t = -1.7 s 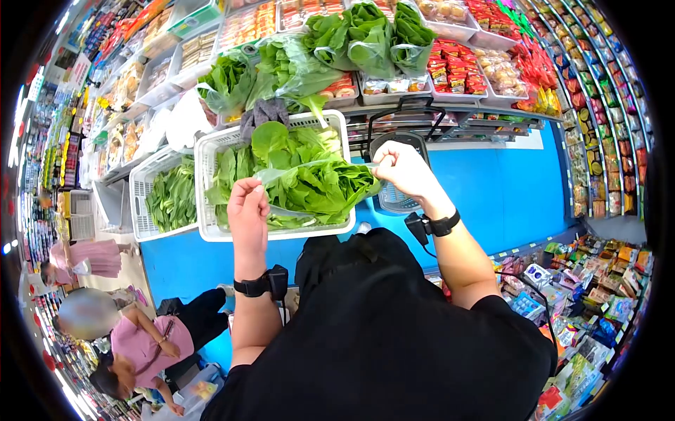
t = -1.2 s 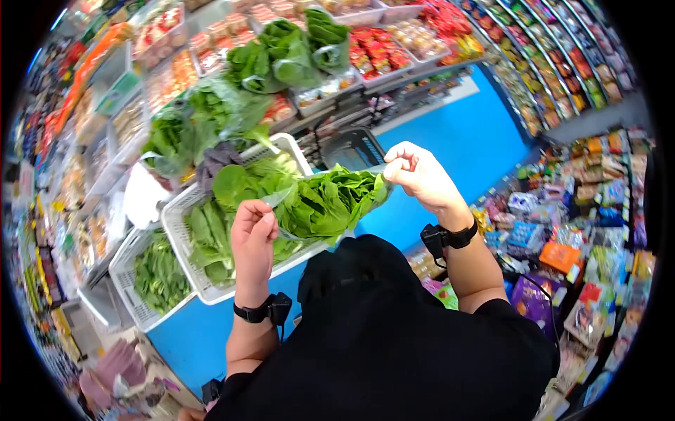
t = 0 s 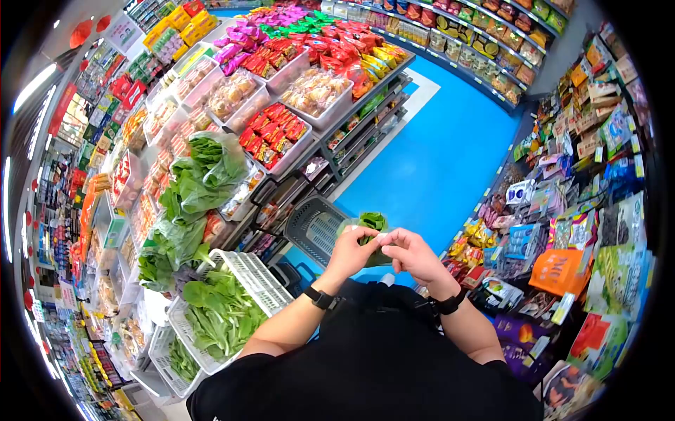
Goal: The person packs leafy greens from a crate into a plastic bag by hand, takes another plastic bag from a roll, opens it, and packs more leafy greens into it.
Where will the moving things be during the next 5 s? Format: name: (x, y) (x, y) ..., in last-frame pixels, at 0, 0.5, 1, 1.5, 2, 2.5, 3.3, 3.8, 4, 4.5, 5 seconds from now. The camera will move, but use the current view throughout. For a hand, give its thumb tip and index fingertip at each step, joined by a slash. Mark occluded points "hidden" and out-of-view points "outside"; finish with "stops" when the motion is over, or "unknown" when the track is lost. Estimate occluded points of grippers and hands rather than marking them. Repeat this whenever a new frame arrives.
clear plastic bag of leafy greens: (369, 230) (370, 146) (316, 72) (241, 100) (225, 138) (232, 134) stops
left hand: (380, 237)/(376, 233) (365, 151)/(364, 153) (311, 102)/(310, 104) (233, 122)/(232, 122) (218, 165)/(218, 171) (257, 144)/(253, 159) (242, 146)/(242, 159) (258, 148)/(242, 168) (264, 156)/(251, 173) (274, 162)/(268, 167) (347, 280)/(337, 272)
right hand: (383, 245)/(382, 243) (392, 133)/(396, 128) (334, 50)/(333, 45) (230, 76)/(229, 75) (201, 115)/(201, 117) (228, 96)/(222, 95) (236, 121)/(231, 119) (246, 109)/(243, 106) (252, 106)/(252, 104) (270, 143)/(277, 147) (315, 250)/(338, 262)

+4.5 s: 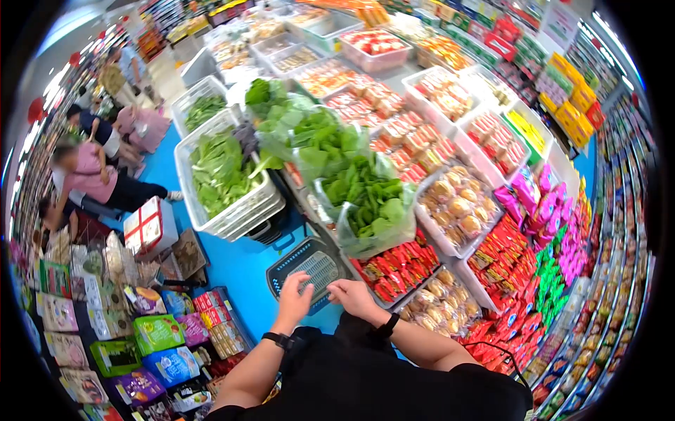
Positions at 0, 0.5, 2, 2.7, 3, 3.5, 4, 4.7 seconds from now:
left hand: (311, 284)/(308, 275) (194, 316)/(210, 307) (174, 185)/(175, 186) (178, 149)/(179, 155) (181, 154)/(182, 161) (181, 127)/(181, 134) (223, 99)/(224, 100) (236, 91)/(236, 92)
right hand: (329, 287)/(329, 290) (190, 315)/(187, 325) (216, 198)/(224, 203) (229, 205)/(234, 211) (231, 204)/(238, 210) (221, 206)/(224, 216) (200, 225)/(198, 233) (195, 222)/(193, 227)

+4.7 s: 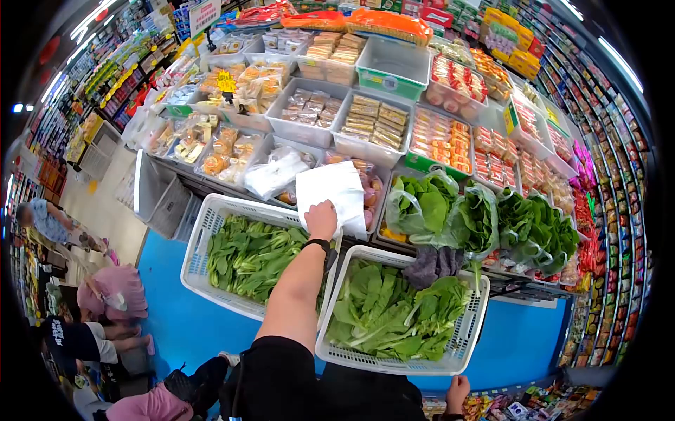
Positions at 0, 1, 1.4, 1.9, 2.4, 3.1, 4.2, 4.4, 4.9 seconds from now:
empty clear plastic bag: hidden (348, 247) (346, 237) (345, 237) (345, 234) (349, 252) (363, 227) (348, 250) (350, 257)
left hand: (333, 208)/(330, 209) (337, 254)/(333, 247) (330, 223)/(335, 220) (335, 220)/(326, 198) (323, 216)/(309, 193) (324, 226)/(333, 202) (337, 221)/(340, 218) (326, 204)/(326, 204) (339, 216)/(340, 204)
right hand: (456, 375)/(456, 379) (360, 254)/(364, 247) (360, 242)/(363, 239) (354, 253)/(362, 220) (358, 261)/(356, 259) (368, 279)/(364, 276) (375, 255)/(370, 248) (377, 262)/(372, 257) (372, 275)/(367, 269)

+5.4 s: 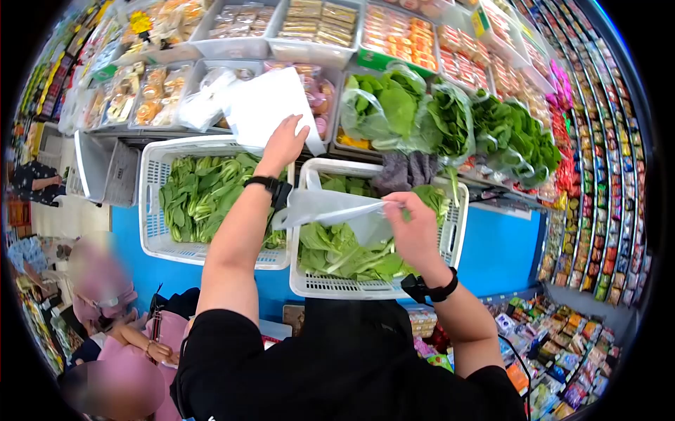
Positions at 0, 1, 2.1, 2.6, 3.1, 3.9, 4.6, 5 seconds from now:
empty clear plastic bag: (337, 212) (470, 276) (473, 291) (486, 300) (484, 319) (490, 311) (490, 320) (491, 319)
left hand: (307, 125)/(300, 113) (455, 280)/(457, 251) (457, 313)/(453, 307) (487, 304)/(484, 307) (487, 317)/(483, 319) (485, 323)/(483, 321) (488, 323)/(483, 325) (484, 325)/(482, 329)
right hand: (384, 202)/(385, 201) (498, 257)/(487, 258) (488, 279)/(487, 274) (493, 316)/(493, 305) (497, 326)/(494, 322) (491, 324)/(493, 321) (496, 315)/(496, 313) (499, 306)/(499, 305)

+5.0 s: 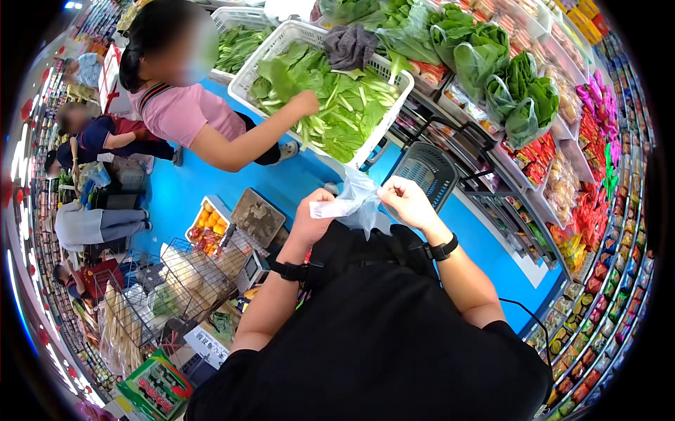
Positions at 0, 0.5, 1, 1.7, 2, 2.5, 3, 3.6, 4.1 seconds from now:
empty clear plastic bag: (356, 202) (359, 197) (352, 191) (349, 205) (351, 211) (349, 205) (345, 202) (339, 221) (344, 210)
left hand: (342, 203)/(335, 206) (341, 202)/(335, 202) (335, 201)/(330, 199) (344, 211)/(338, 210) (344, 215)/(338, 213) (338, 215)/(332, 208) (331, 211)/(325, 206) (337, 213)/(331, 210) (342, 211)/(331, 214)
right hand: (377, 190)/(382, 196) (382, 188)/(388, 194) (380, 190)/(387, 194) (369, 219)/(373, 216) (369, 220)/(374, 219) (372, 208)/(374, 207) (363, 185)/(367, 187) (347, 225)/(342, 180) (356, 206)/(349, 176)

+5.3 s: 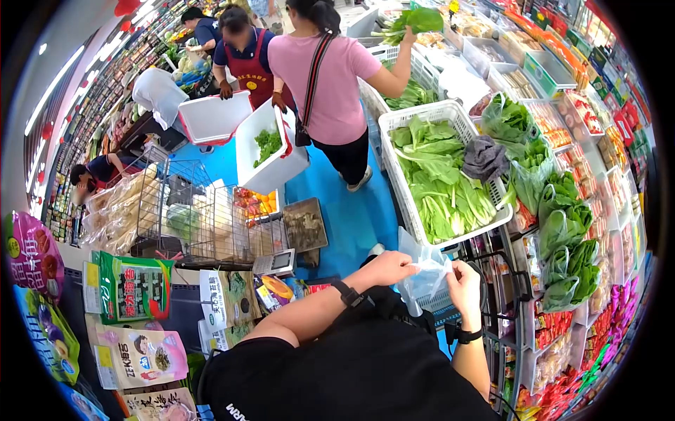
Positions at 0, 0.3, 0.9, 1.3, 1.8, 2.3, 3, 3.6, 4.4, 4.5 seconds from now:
left hand: (418, 267)/(401, 269) (412, 261)/(399, 266) (400, 246)/(393, 250) (395, 254)/(390, 252) (423, 271)/(422, 268) (406, 261)/(410, 257) (385, 253)/(385, 248) (410, 248)/(406, 250) (402, 236)/(406, 238) (410, 243)/(415, 247)
right hand: (450, 270)/(449, 267) (455, 269)/(454, 266) (473, 267)/(472, 264) (465, 281)/(466, 275) (425, 290)/(437, 261) (440, 284)/(444, 283) (462, 279)/(464, 278) (458, 273)/(470, 261) (479, 269)/(476, 262) (469, 269)/(470, 261)

